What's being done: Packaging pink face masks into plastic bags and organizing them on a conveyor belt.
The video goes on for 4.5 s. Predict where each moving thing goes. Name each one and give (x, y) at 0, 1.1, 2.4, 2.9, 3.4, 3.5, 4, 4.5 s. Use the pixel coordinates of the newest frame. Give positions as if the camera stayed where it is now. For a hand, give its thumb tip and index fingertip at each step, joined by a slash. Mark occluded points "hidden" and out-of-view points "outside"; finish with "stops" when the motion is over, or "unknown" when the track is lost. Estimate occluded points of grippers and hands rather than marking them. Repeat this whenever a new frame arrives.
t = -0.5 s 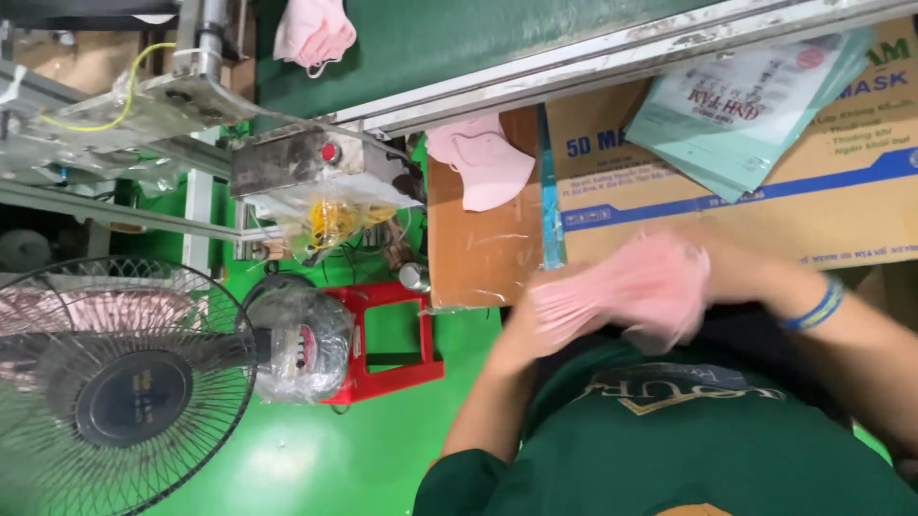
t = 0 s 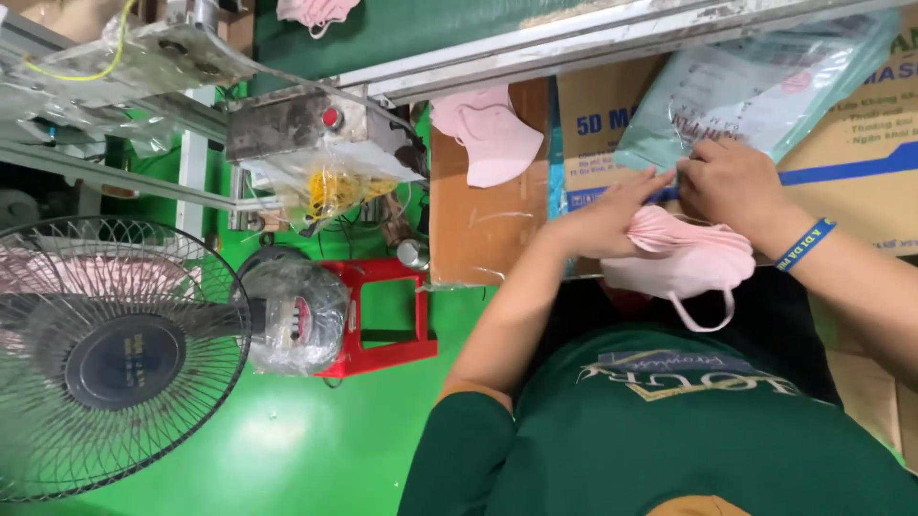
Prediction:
stack of pink face masks: (681, 258) (649, 154) (691, 282) hidden hidden hidden hidden hidden
clear and teal printed plastic bag: (746, 92) (724, 125) (690, 267) hidden hidden hidden hidden hidden
stack of pink face masks: (316, 10) (316, 10) (316, 10) (316, 10) outside outside (626, 146) (616, 223)
left hand: (664, 259)/(672, 171) (631, 196)/(645, 176) (628, 264)/(610, 261) (493, 83)/(460, 36) outside outside (612, 214)/(572, 98) (611, 261)/(594, 187)
right hand: (685, 184)/(689, 175) (644, 204)/(644, 149) (731, 237)/(722, 222) unknown

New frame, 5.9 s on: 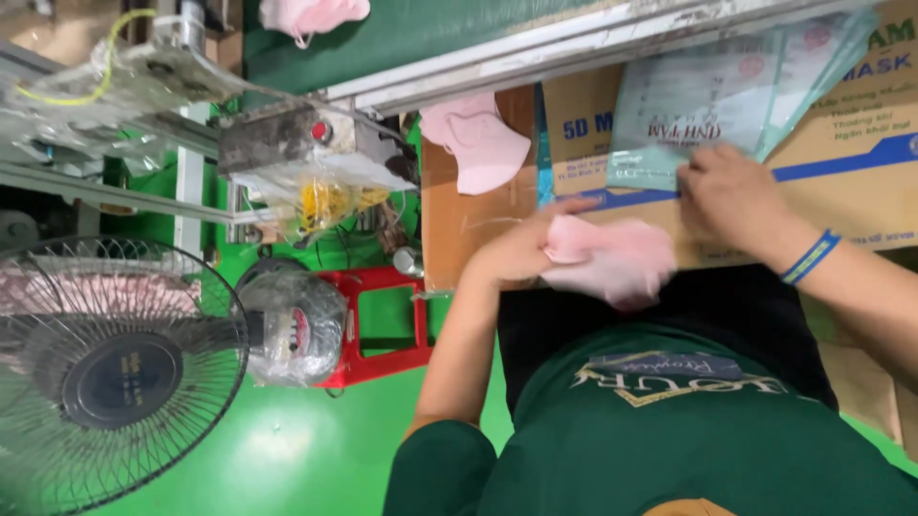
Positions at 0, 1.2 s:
stack of pink face masks: (611, 258) (636, 144)
clear and teal printed plastic bag: (696, 115) (718, 115)
left hand: (587, 265)/(596, 205) (631, 184)/(633, 162)
right hand: (686, 193)/(687, 178) (632, 203)/(633, 147)

